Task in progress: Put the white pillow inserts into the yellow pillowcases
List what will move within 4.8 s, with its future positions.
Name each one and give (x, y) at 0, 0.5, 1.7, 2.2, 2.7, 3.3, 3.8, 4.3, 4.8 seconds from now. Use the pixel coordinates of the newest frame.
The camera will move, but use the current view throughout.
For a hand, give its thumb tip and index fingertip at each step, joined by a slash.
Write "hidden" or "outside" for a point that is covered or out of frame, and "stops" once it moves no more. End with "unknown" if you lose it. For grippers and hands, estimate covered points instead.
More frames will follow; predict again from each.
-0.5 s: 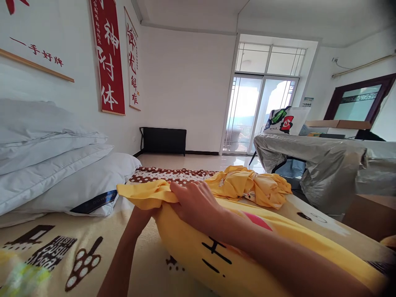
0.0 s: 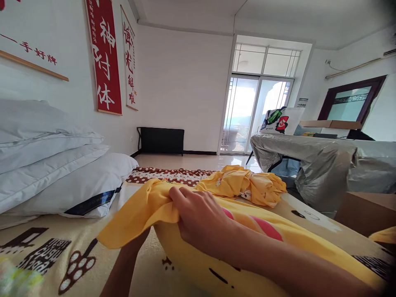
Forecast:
yellow pillowcase with white pillow inside: (244, 243) (241, 246) (243, 213) (247, 164) (269, 186) (289, 184) (288, 194) (262, 179) (249, 170)
left hand: (157, 197)/(156, 188) (160, 207)/(164, 196) (146, 185)/(146, 188) (99, 142)/(92, 146) unknown
right hand: (184, 216)/(173, 208) (180, 224)/(173, 222) (351, 199)/(344, 204) unknown

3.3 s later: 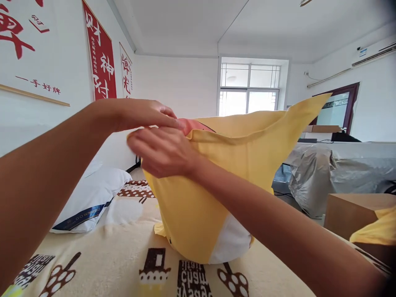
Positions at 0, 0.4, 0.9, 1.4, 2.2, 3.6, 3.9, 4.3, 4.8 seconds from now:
yellow pillowcase with white pillow inside: (207, 186) (208, 194) (199, 184) (195, 177) (198, 198) (174, 192) (172, 137) (169, 187) (169, 191)
left hand: (181, 128)/(175, 132) (176, 141)/(173, 134) (154, 155)/(155, 144) (131, 120)/(130, 126) (142, 167)/(128, 158) unknown
right hand: (146, 151)/(133, 150) (177, 166)/(171, 170) (256, 115)/(248, 119) (245, 116)/(239, 120) (246, 141)/(241, 141) (212, 158)/(212, 158) (227, 119)/(222, 120) (216, 161)/(208, 158) (206, 170)/(201, 176)

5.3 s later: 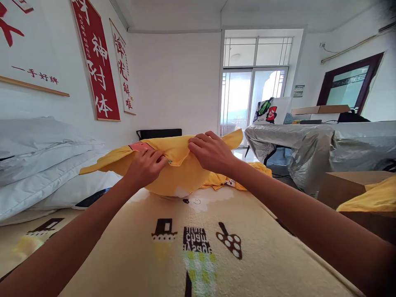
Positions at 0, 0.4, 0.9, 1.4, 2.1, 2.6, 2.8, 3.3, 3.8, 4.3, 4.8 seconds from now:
yellow pillowcase with white pillow inside: (176, 167) (175, 163) (181, 174) (178, 214) (179, 239) (177, 248) (178, 250) (179, 248) (180, 247) (180, 238) (174, 209)
left hand: (157, 159)/(161, 163) (164, 142)/(163, 150) (167, 163)/(160, 170) (162, 233)/(162, 229) (143, 270)/(142, 287) (137, 262)/(123, 279) (151, 288)/(148, 287) (159, 268)/(159, 279) (164, 259)/(158, 270) (158, 237)/(158, 249) (148, 173)/(146, 179)
right hand: (195, 150)/(191, 151) (174, 158)/(183, 159) (182, 157)/(190, 160) (194, 210)/(207, 193) (212, 262)/(222, 233) (210, 271)/(223, 242) (203, 280)/(205, 253) (207, 264)/(208, 268) (200, 269)/(199, 270) outside/(210, 275) (211, 226)/(200, 216)

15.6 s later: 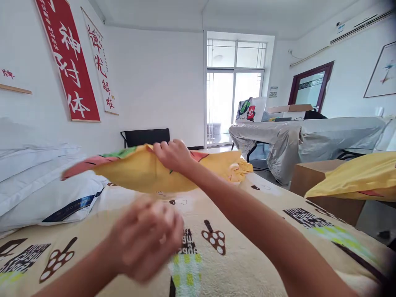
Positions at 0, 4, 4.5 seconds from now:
yellow pillowcase with white pillow inside: (155, 171) (81, 217) (128, 206)
right hand: (161, 149)/(161, 155) (199, 156)/(195, 158) (226, 125)/(223, 130)

